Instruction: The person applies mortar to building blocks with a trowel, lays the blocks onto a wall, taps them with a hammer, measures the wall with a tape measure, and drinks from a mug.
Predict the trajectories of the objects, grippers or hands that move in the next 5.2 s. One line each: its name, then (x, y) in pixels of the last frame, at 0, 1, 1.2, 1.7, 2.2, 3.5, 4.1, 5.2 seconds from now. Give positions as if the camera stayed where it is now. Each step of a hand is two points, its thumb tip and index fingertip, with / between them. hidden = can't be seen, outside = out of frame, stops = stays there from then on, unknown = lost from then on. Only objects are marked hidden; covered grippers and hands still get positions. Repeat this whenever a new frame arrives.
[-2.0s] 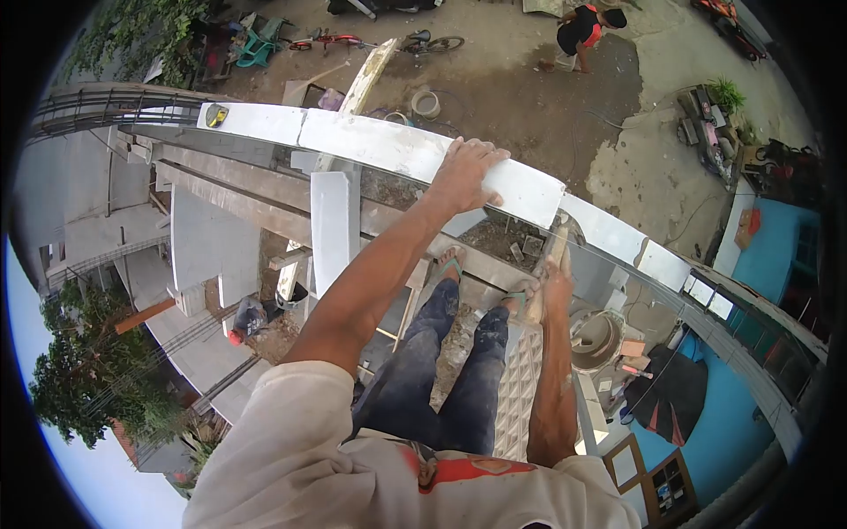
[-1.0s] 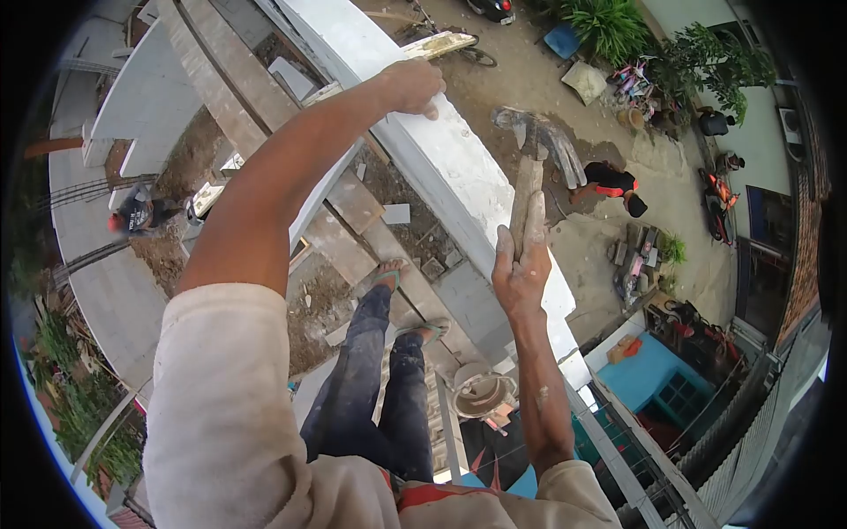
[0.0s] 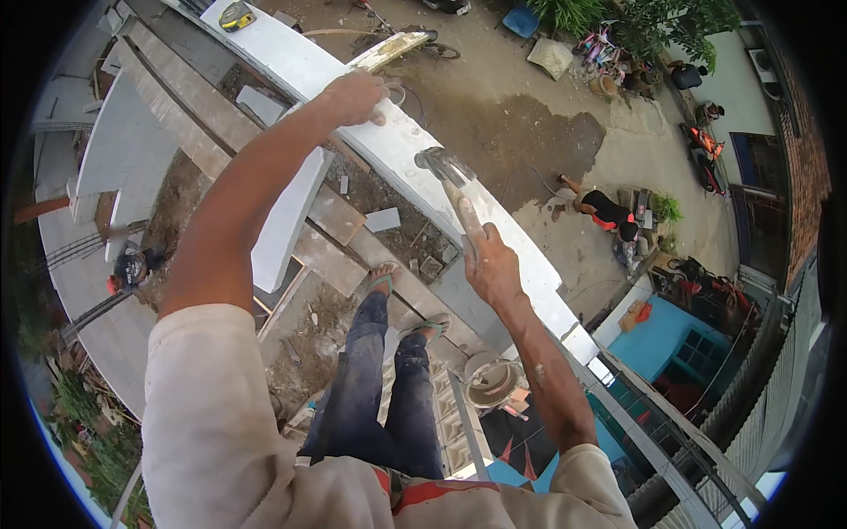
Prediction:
wooden-handled claw hammer: (459, 202) (481, 220) (483, 213) stops
left hand: (377, 121)/(381, 98) (426, 183)/(443, 149) (374, 179)/(368, 147) (324, 383)/(317, 368) (480, 339)/(469, 308) (475, 374)/(477, 346) (335, 409)/(330, 402) (323, 327)/(284, 316)
right hand: (470, 251)/(466, 205) (508, 275)/(505, 244) (508, 251)/(498, 229) (478, 410)/(480, 412) (485, 452)/(491, 441) (493, 443)/(493, 435) (526, 410)/(529, 402) (262, 95)/(269, 77)

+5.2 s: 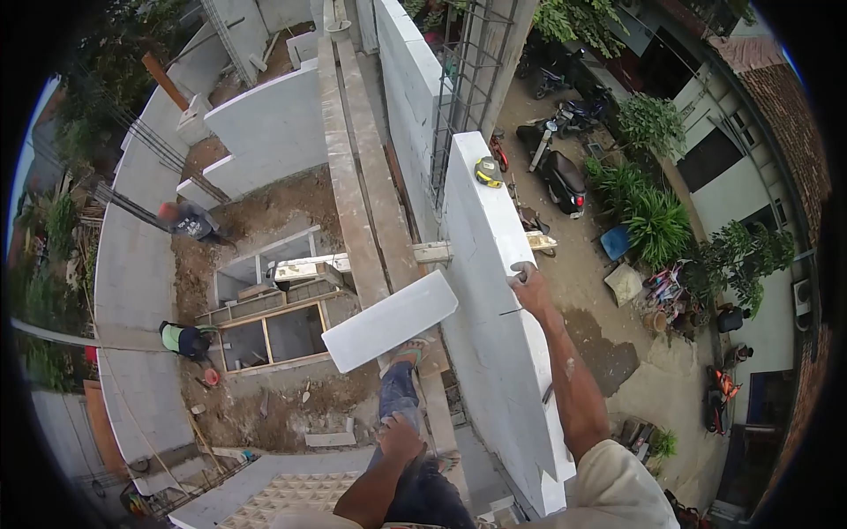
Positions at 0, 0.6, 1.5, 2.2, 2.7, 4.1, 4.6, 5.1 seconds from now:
yellow tape measure: (488, 172) (484, 169) (468, 500) outside outside (520, 446) stops
left hand: (422, 438)/(391, 413) (419, 418)/(392, 395) (456, 449)/(443, 429) outside outside (518, 458)/(540, 455) (527, 460)/(544, 456) (527, 460)/(537, 453)
right hand: (510, 279)/(516, 268) (473, 179)/(487, 156) (481, 504)/(471, 496) outside outside (554, 512)/(552, 511) stops

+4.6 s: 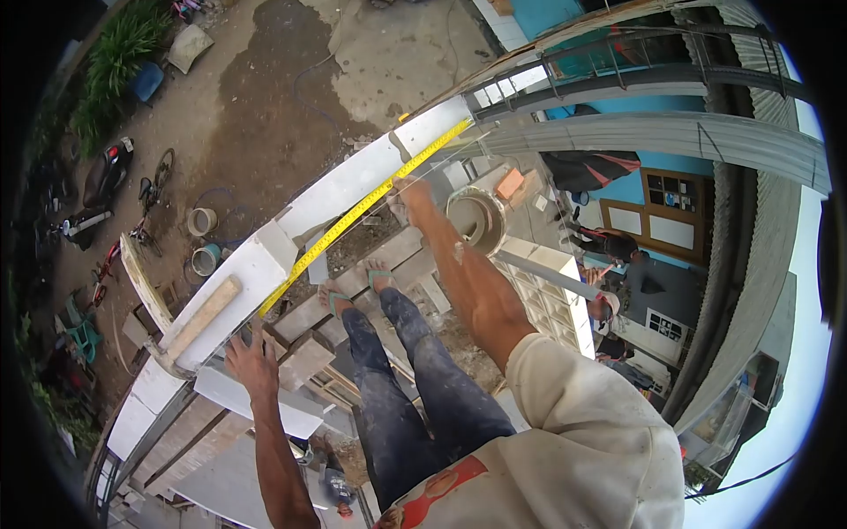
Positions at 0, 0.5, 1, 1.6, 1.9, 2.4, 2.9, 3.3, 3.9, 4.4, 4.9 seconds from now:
yellow tape measure: (254, 341) (260, 327) (259, 325) (255, 318) (254, 319) (255, 322) (292, 369) (368, 423) (284, 406) (217, 400) (155, 386)
left hand: (268, 344)/(255, 318) (275, 328)/(260, 311) (271, 324)/(259, 310) (272, 324)/(259, 306) (269, 326)/(256, 309) (269, 327)/(255, 311) (296, 375)/(273, 355) (377, 437)/(346, 422) (255, 450)/(251, 435) (156, 420)/(117, 393) (172, 431)/(123, 429)
right hand: (393, 177)/(391, 184) (396, 175)/(392, 181) (394, 175)/(392, 180) (394, 176)/(393, 180) (390, 179)/(389, 182) (391, 180)/(389, 183) (384, 198)/(383, 202) (370, 346)/(369, 344) (397, 341)/(398, 333) (506, 369)/(502, 362) (490, 390)/(479, 386)

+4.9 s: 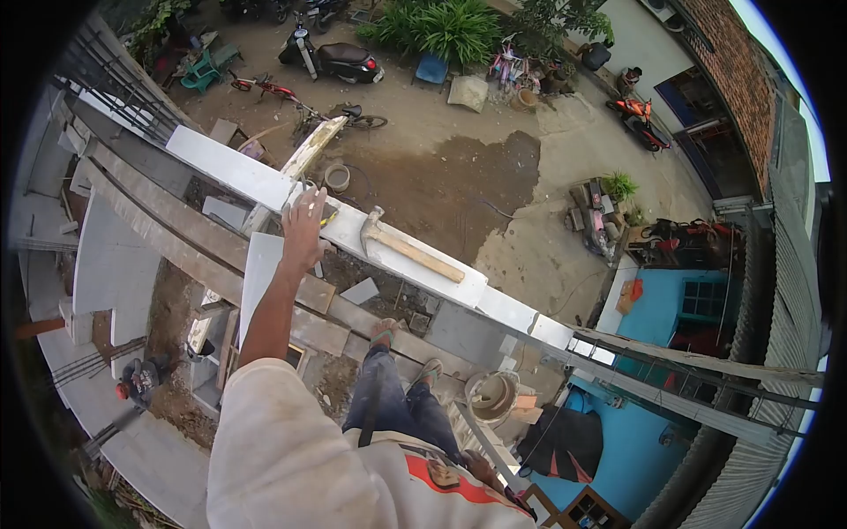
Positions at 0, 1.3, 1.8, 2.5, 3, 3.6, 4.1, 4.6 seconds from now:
left hand: (325, 246)/(325, 193) (428, 395)/(421, 381) (480, 386)/(471, 369) (385, 450)/(379, 449) (346, 412)/(337, 405) (349, 417)/(344, 413) (346, 377)/(343, 377) (324, 350)/(328, 353)
right hand: (460, 461)/(458, 453) (510, 436)/(512, 434) (571, 435)/(576, 432) (493, 363)/(484, 345) (481, 371)/(476, 360) (402, 390)/(410, 380) (366, 339)/(369, 333) (339, 351)/(324, 347)

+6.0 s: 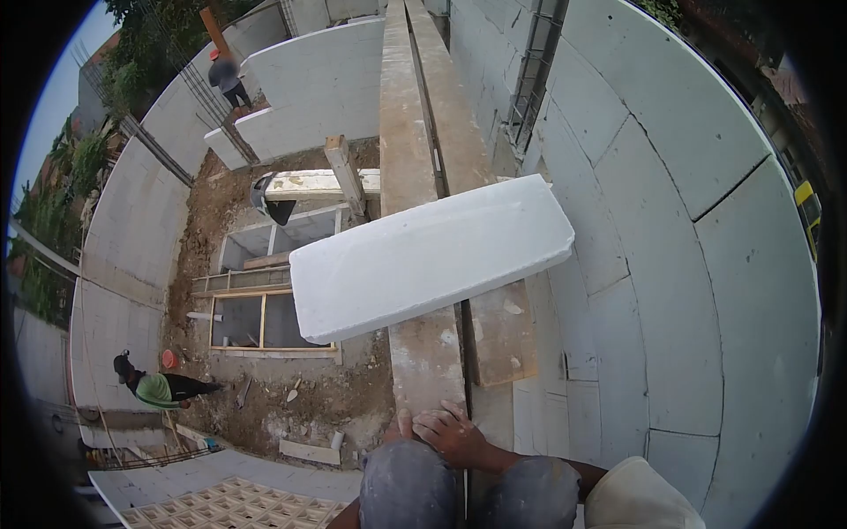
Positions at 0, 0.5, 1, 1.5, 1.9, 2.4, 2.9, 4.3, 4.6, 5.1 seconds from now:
left hand: (419, 413)/(411, 428) (420, 416)/(411, 430) (419, 417)/(408, 431) (415, 411)/(407, 425) (415, 413)/(411, 420) (408, 426)/(386, 417) outside/(411, 497) unknown
right hand: (427, 449)/(418, 428) (448, 448)/(477, 417) (446, 446)/(464, 425) (446, 444)/(464, 426) (447, 444)/(463, 426) (480, 442)/(487, 418) outside unknown

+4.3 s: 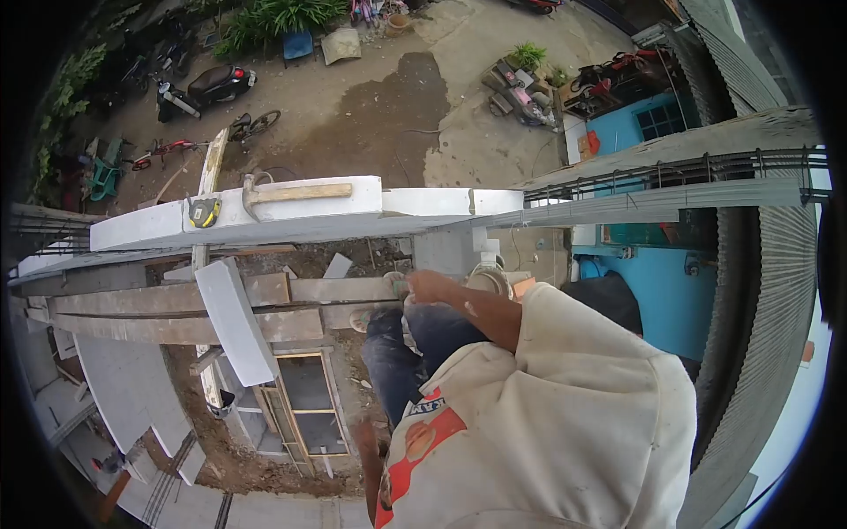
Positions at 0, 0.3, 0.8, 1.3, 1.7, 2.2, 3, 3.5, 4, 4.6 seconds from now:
left hand: (366, 413)/(367, 413) (348, 384)/(350, 382) (388, 318)/(377, 310) (368, 386)/(364, 391) (378, 370)/(375, 372) (371, 387)/(371, 387) (298, 415)/(299, 412) (355, 408)/(358, 411) (237, 418)/(238, 415) (108, 395)/(111, 395)
right hand: (411, 304)/(420, 298) (470, 284)/(481, 274) (500, 290)/(495, 285) (462, 259)/(477, 264) (484, 259)/(485, 259) (467, 259)/(462, 259) (305, 284)/(300, 277) (322, 276)/(320, 271) (204, 286)/(205, 282) (83, 300)/(85, 298)

